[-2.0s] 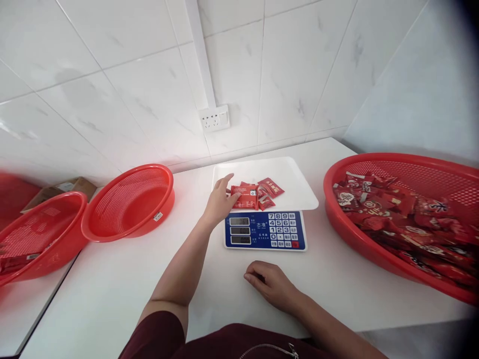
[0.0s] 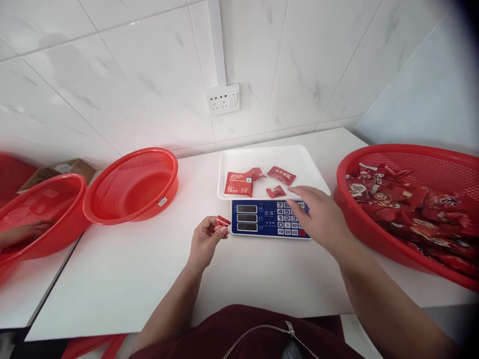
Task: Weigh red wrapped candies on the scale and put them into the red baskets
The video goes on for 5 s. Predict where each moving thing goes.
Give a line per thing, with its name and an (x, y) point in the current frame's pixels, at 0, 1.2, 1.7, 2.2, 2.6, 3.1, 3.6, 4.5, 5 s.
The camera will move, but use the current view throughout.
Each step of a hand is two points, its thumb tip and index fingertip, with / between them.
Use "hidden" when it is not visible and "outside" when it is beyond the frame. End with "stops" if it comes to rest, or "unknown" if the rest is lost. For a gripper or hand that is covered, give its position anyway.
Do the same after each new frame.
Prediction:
large flat red candy packet: (239, 183) (239, 183) (239, 183) (239, 183) (240, 181) (189, 196) (144, 210) stops
dark red candy packet with lettering: (281, 175) (269, 179) (271, 179) (271, 179) (271, 179) (271, 179) (272, 178) (209, 190) (176, 196)
small crinkled red candies: (257, 174) (257, 174) (257, 174) (257, 174) (257, 174) (257, 174) (265, 181) (159, 202) (159, 202)
small red candy: (275, 191) (275, 191) (275, 191) (275, 191) (275, 191) (275, 191) (270, 183) hidden hidden
small red and white candy: (222, 221) (220, 224) (243, 248) (249, 262) (248, 263) (245, 266) (245, 262) (269, 201) (267, 172)
left hand: (225, 226)/(224, 225) (221, 227)/(223, 225) (241, 258)/(239, 251) (176, 202)/(167, 198) (248, 191)/(245, 169) (199, 172)/(191, 158) (276, 187)/(276, 175) (196, 189)/(189, 172) (249, 199)/(248, 180)
right hand: (289, 200)/(284, 192) (272, 184)/(268, 175) (237, 253)/(227, 238) (244, 263)/(236, 257) (244, 268)/(235, 261) (245, 269)/(234, 265) (244, 267)/(235, 260) (268, 206)/(263, 201) (388, 183)/(374, 172)

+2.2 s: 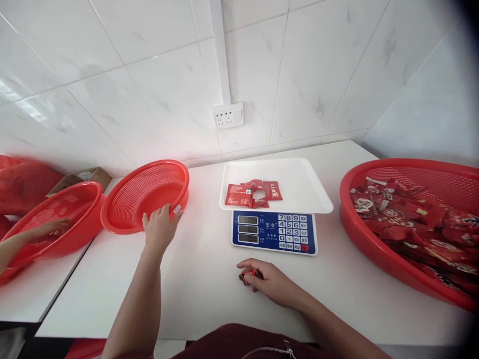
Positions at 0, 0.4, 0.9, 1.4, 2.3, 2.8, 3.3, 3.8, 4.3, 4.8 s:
large flat red candy packet: (239, 195) (242, 192) (193, 205) (151, 216) stops
dark red candy packet with lettering: (273, 190) (273, 190) (273, 190) (274, 190) (212, 200) (181, 205) stops
small crinkled red candies: (257, 187) (257, 187) (257, 187) (266, 192) (166, 209) stops
small red candy: (260, 203) (260, 203) (260, 203) (270, 194) hidden hidden hidden hidden hidden hidden
small red and white candy: (249, 275) (248, 276) (244, 279) (246, 275) (270, 213) (268, 184) stops
left hand: (180, 210)/(173, 206) (249, 202)/(247, 180) (202, 183)/(196, 169) (277, 199)/(278, 187) (199, 198)/(194, 182) (246, 210)/(247, 191) (234, 202)/(239, 192) (233, 204)/(235, 194) stops
right hand: (243, 275)/(236, 269) (242, 280)/(234, 273) (243, 281)/(233, 276) (243, 279)/(234, 272) (267, 218)/(262, 212) (393, 200)/(379, 188) (387, 205)/(382, 195) (402, 216)/(402, 215) (398, 222)/(386, 212) (397, 231)/(381, 205)

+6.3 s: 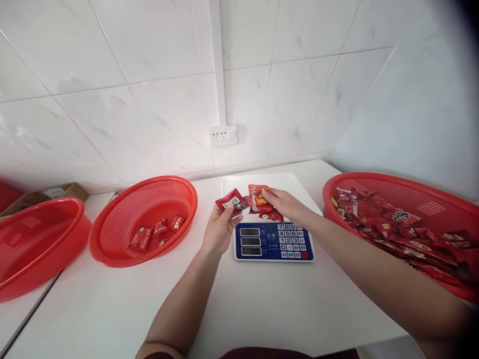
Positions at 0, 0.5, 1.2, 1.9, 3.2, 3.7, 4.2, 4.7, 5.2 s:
red candy packet with white label: (229, 200) (192, 188) (197, 188) (218, 198) (239, 207) stops
red and black candy packet: (241, 204) (206, 192) (211, 195) (233, 206) (287, 240) (280, 225) (263, 218) stops
red patterned candy packet: (271, 213) (294, 206) (281, 202) (277, 206) stops
left hand: (234, 202)/(233, 199) (193, 189)/(195, 189) (196, 191)/(201, 190) (221, 202)/(218, 199) (209, 200)/(208, 192) (174, 201)/(185, 197) (175, 204)/(186, 200) (172, 209)/(186, 206) (180, 206)/(191, 204)
right hand: (260, 189)/(253, 196) (282, 189)/(280, 191) (279, 198)/(274, 189) (281, 201)/(280, 193) (294, 248)/(293, 247) (282, 231)/(282, 229) (272, 228)/(269, 220) (287, 241)/(286, 242) (273, 243)/(266, 229)

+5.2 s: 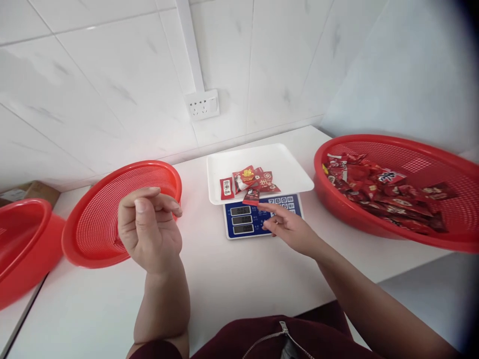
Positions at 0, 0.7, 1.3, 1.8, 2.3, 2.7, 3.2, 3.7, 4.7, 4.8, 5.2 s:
small red plastic basket: (116, 212) (116, 212) (116, 212) (116, 212) (116, 212) (105, 206) (142, 215) stops
red and yellow candy packet: (245, 178) (245, 178) (245, 178) (245, 178) (245, 178) (245, 178) (245, 178) (242, 175) (175, 205) stops
red candy packet with white label: (227, 187) (227, 187) (227, 187) (227, 187) (227, 187) (227, 187) (227, 187) (229, 182) (151, 238) stops
red patterned candy packet: (266, 182) (266, 182) (266, 182) (266, 182) (266, 182) (266, 182) (266, 182) (266, 182) (269, 179) (268, 178) (250, 169)
small orange-red candy: hidden hidden (334, 160) (251, 192) stops
left hand: (141, 200)/(158, 195) (185, 190)/(189, 188) (183, 191)/(189, 189) (167, 197)/(182, 194) (157, 194)/(148, 180) (152, 211)/(138, 208) (225, 188)/(212, 177) (242, 182)/(244, 179) (283, 180)/(273, 172) (282, 180)/(271, 174) (262, 170)/(249, 168)
right hand: (265, 221)/(257, 207) (364, 179)/(360, 175) (346, 163)/(339, 167) (265, 194)/(259, 199) (271, 260)/(276, 270) (269, 260)/(270, 267) (269, 260)/(265, 264) (272, 263)/(266, 266) (274, 264)/(267, 266) (274, 264)/(267, 267) (272, 261)/(266, 263)

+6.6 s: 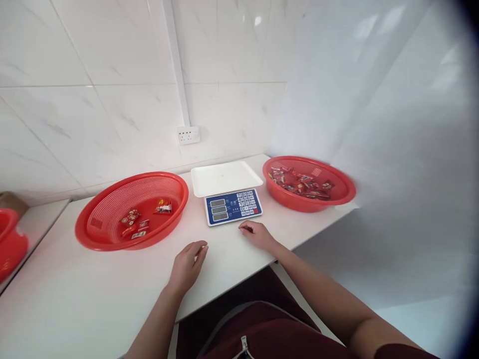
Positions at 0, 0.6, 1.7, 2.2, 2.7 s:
handful of red candy packets: hidden hidden (281, 177) (284, 164) (227, 169)
left hand: (205, 248)/(207, 246) (206, 246)/(206, 247) (229, 215)/(232, 216) (223, 211)/(226, 213) (225, 209)/(228, 211)
right hand: (242, 229)/(239, 231) (251, 221)/(247, 222) (274, 183)/(272, 177) (285, 162)/(286, 159) (227, 162)/(228, 163)

